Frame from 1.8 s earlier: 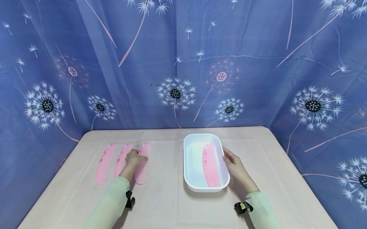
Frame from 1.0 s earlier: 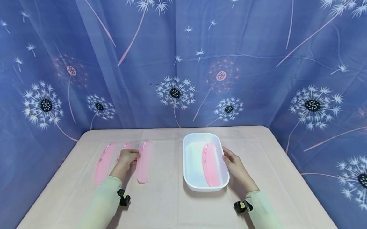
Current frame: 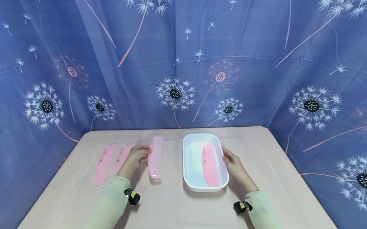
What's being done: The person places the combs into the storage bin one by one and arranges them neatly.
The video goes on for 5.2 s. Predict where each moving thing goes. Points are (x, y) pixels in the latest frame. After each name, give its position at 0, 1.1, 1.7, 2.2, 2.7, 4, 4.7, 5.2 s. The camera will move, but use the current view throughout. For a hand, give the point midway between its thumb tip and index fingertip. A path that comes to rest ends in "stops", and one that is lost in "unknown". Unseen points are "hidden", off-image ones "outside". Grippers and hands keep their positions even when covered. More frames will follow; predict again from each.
pink plastic comb: (155, 156) (172, 152) (182, 150) (193, 152) (201, 155) (210, 162) stops
left hand: (152, 150) (168, 144) (178, 142) (189, 144) (197, 146) (206, 154) (207, 156) (207, 157)

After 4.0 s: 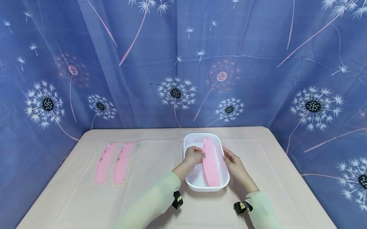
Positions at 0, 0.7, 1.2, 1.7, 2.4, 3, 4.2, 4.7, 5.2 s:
left hand: (206, 153) (208, 156) (208, 156) (208, 157) (201, 149) (192, 144) (153, 142) (133, 142) (121, 147)

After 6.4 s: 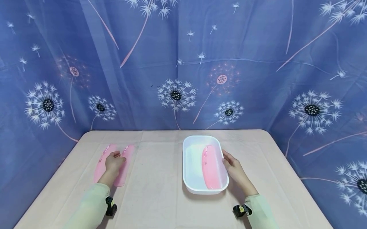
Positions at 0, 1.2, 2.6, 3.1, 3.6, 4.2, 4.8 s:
pink plastic comb: (124, 165) (126, 166) (141, 160) (150, 158) (159, 157) (172, 156) (180, 157)
left hand: (123, 157) (127, 158) (138, 154) (147, 152) (157, 150) (169, 148) (178, 149)

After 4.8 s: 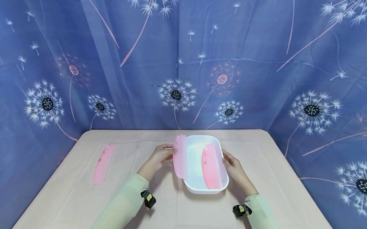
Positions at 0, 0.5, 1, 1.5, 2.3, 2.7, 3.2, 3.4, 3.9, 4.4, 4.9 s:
pink plastic comb: (180, 156) (183, 158) (185, 159) (186, 160) (194, 167) stops
left hand: (178, 149) (180, 150) (182, 151) (183, 153) (178, 152) (166, 148) (149, 146) (141, 146) (124, 146) (108, 146) (97, 152)

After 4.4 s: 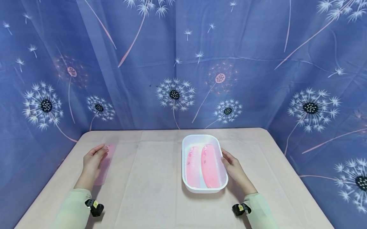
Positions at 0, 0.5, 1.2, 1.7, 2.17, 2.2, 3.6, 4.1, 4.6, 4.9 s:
pink plastic comb: (104, 166) (104, 166) (104, 165) (106, 165) (106, 164) (106, 164) (111, 163) (115, 162) (122, 159) (127, 159)
left hand: (107, 146) (97, 153) (100, 159) (104, 160) (106, 161) (106, 161) (109, 161) (113, 159) (121, 156) (126, 155)

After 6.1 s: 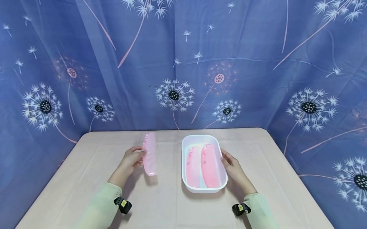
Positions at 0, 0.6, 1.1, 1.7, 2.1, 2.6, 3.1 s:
pink plastic comb: (150, 154) (162, 152) (170, 153) (179, 155) (181, 157) (183, 159) hidden
left hand: (147, 151) (159, 149) (168, 149) (176, 151) (179, 152) (180, 153) unknown

